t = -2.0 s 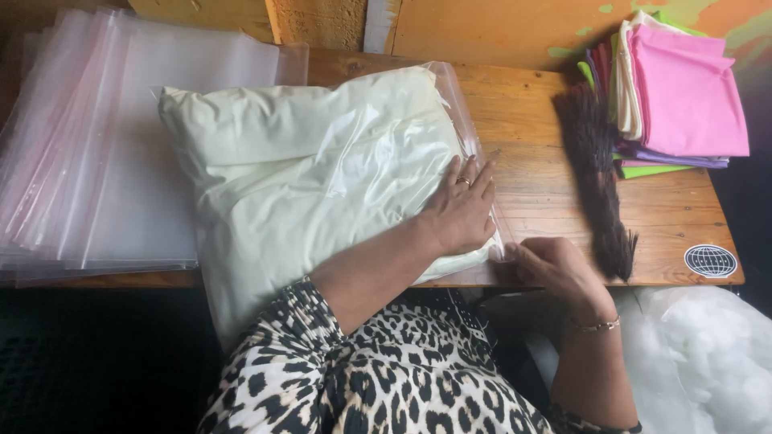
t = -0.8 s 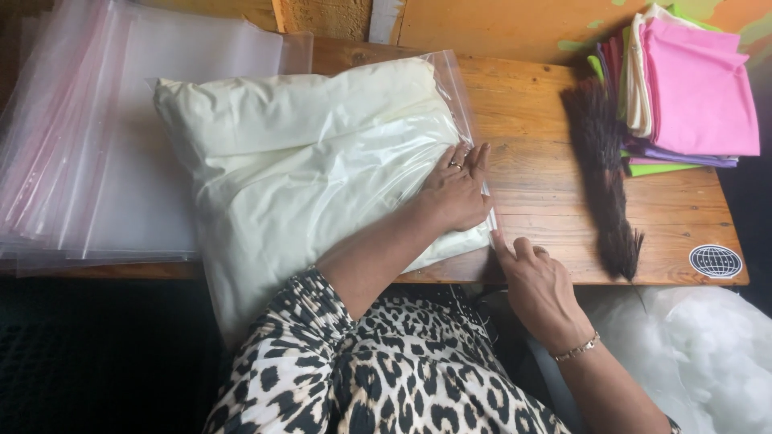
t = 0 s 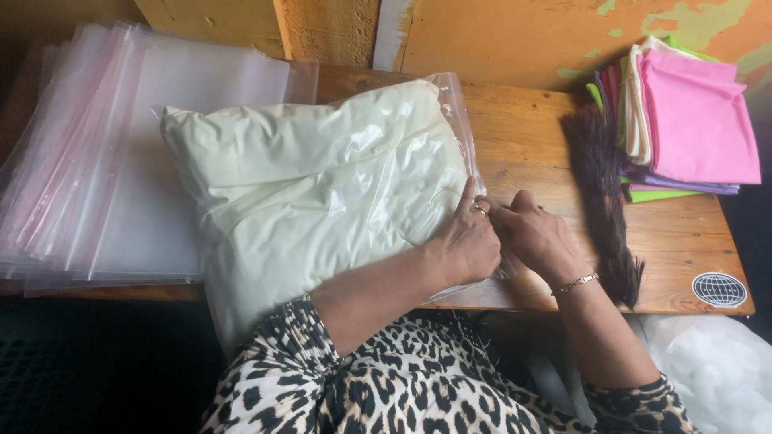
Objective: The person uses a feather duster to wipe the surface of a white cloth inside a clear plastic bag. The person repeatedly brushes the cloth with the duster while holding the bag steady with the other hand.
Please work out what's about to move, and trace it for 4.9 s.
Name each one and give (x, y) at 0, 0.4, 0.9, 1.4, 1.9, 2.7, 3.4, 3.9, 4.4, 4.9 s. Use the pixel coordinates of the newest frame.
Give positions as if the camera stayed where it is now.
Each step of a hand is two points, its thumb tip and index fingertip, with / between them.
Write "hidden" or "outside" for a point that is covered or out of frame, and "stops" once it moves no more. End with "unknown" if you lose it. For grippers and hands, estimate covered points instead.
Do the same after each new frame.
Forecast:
white cloth in clear zip bag: (332, 203) (330, 205) (330, 206) (330, 208) (329, 205) (328, 206) (330, 203) (336, 202) (397, 204) (411, 206)
dark feather duster: (606, 205) (606, 205) (606, 205) (606, 205) (606, 205) (606, 205) (606, 205) (606, 205) (603, 195) (546, 166)
left hand: (499, 253)/(483, 239) (499, 253)/(481, 249) (497, 255)/(481, 254) (492, 256)/(479, 254) (492, 255)/(478, 254) (491, 249)/(479, 251) (494, 232)/(482, 232) (492, 201)/(494, 194) (420, 222)/(374, 169) (428, 213)/(400, 154)
right hand: (510, 224)/(479, 211) (496, 207)/(479, 189) (492, 209)/(470, 194) (479, 170)/(454, 145) (478, 189)/(449, 160) (459, 122)/(429, 100) (505, 196)/(502, 217) (484, 244)/(496, 239) (597, 223)/(619, 230) (562, 219)/(552, 171)

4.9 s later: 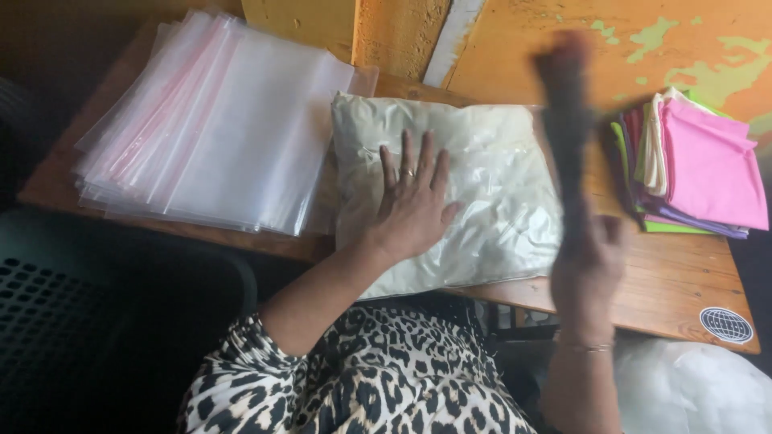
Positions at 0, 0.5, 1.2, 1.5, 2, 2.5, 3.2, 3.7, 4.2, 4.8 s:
white cloth in clear zip bag: (449, 195) (459, 186) (468, 180) (464, 184) (460, 186) (462, 185) (447, 189) (441, 200) (441, 197) (445, 194)
dark feather duster: (572, 181) (510, 170) (370, 155) (525, 174) (547, 184) (517, 166) (585, 204) (510, 153) (468, 148) (468, 141)
left hand: (464, 203)/(446, 149) (469, 228)/(442, 160) (442, 221)/(414, 140) (450, 216)/(426, 145) (460, 213)/(441, 160) (470, 240)/(443, 171) (447, 196)/(443, 169) (457, 231)/(457, 185) (461, 225)/(457, 181) (463, 227)/(455, 183)
right hand: (585, 222)/(582, 173) (514, 213)/(516, 202) (426, 263)/(422, 250) (528, 209)/(530, 209) (549, 206)/(550, 212) (519, 201)/(528, 201) (575, 255)/(585, 249) (532, 176)/(521, 166) (496, 166)/(486, 157) (483, 153)/(481, 162)

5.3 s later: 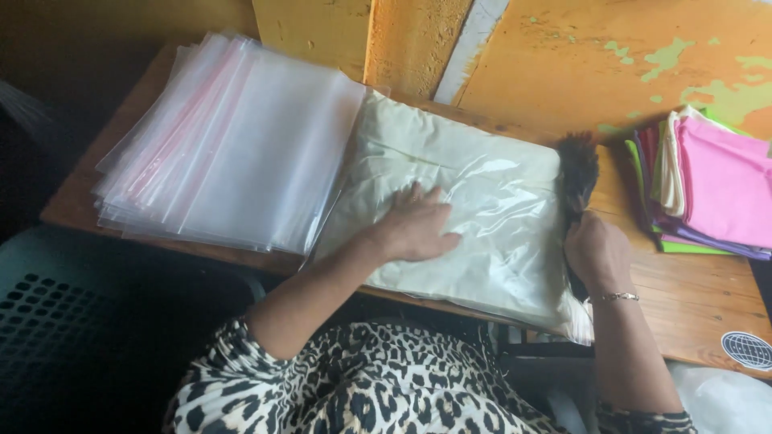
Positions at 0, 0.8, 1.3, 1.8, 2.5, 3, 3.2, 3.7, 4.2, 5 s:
dark feather duster: (577, 207) (574, 200) (547, 200) (446, 206) (453, 218) (633, 229) (640, 221) (634, 224) stops
left hand: (461, 242)/(447, 215) (431, 153)/(425, 125) (429, 148)/(420, 121) (420, 151)/(417, 126) (410, 157)/(416, 124) (422, 156)/(414, 122) stops
right hand: (576, 224)/(583, 230) (572, 218)/(570, 209) (549, 231)/(546, 207) (462, 268)/(455, 227) (468, 282)/(458, 239) (632, 261)/(630, 247) (636, 243)/(642, 235) (588, 254)/(582, 265) (587, 256)/(586, 278) (588, 243)/(581, 251)

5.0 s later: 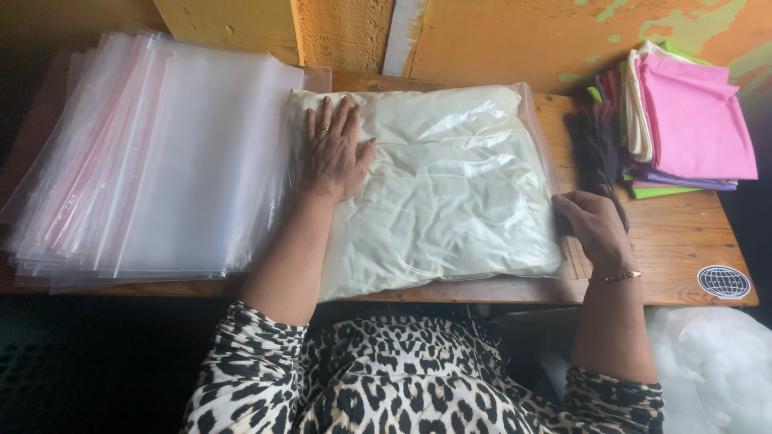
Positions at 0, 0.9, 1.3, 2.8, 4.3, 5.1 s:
white cloth in clear zip bag: (428, 190) (429, 190) (430, 189) (426, 192) (427, 192) (465, 195)
left hand: (376, 140)/(358, 106) (376, 143)/(359, 105) (375, 142)/(359, 104) (375, 144)/(358, 105) (385, 140)/(362, 107) (437, 122)/(438, 122)
right hand: (560, 202)/(554, 210) (547, 191)/(552, 206) (546, 177)/(549, 192) (561, 237)/(575, 267) (530, 143)/(544, 150) (432, 278)/(448, 222)

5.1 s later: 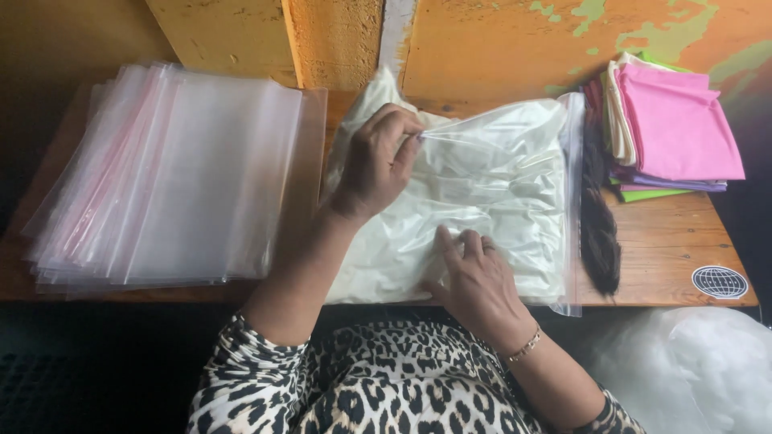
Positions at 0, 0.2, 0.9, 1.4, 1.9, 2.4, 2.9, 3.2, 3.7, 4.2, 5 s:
white cloth in clear zip bag: (452, 203) (496, 157) (482, 210) (486, 202) (418, 189) (433, 202) (436, 208) (432, 202) stops
dark feather duster: (595, 203) (595, 203) (595, 203) (595, 203) (595, 203) (585, 197) (423, 219) (509, 198) (495, 190) (318, 145) (409, 209)
left hand: (420, 135)/(422, 135) (464, 166)/(469, 167) (387, 267)/(382, 266) (470, 222)/(453, 177) (423, 197)/(394, 160) (436, 215)/(413, 168) (408, 186)/(372, 145) (405, 190)/(369, 145) (392, 190)/(368, 144) (380, 192)/(355, 142) (393, 194)/(374, 151)
right hand: (426, 285)/(440, 230) (445, 226)/(466, 172) (460, 300)/(479, 321) (512, 255)/(458, 261) (439, 291)/(419, 286) (600, 238)/(600, 215) (468, 270)/(456, 227) (509, 228)/(512, 218) (490, 229)/(498, 224) (389, 256)/(388, 237) (442, 263)/(438, 234)

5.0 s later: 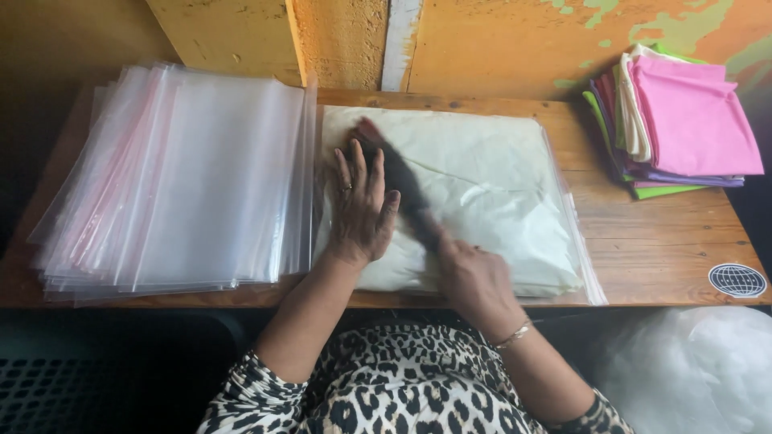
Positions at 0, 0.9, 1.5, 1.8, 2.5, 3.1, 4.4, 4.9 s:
dark feather duster: (416, 211) (538, 214) (385, 191) (311, 144) (460, 209) (526, 213) (561, 200) (557, 200)
left hand: (400, 197)/(379, 152) (407, 201)/(385, 155) (398, 222)/(366, 144) (398, 217)/(363, 142) (412, 200)/(388, 153) (425, 206)/(394, 164) (423, 201)/(392, 164) (478, 240)/(425, 188)
right hand: (450, 265)/(445, 234) (542, 248)/(550, 241) (424, 224)/(426, 207) (399, 247)/(405, 228) (486, 257)/(486, 231) (534, 251)/(537, 241) (553, 218)/(566, 222) (551, 224)/(566, 207)

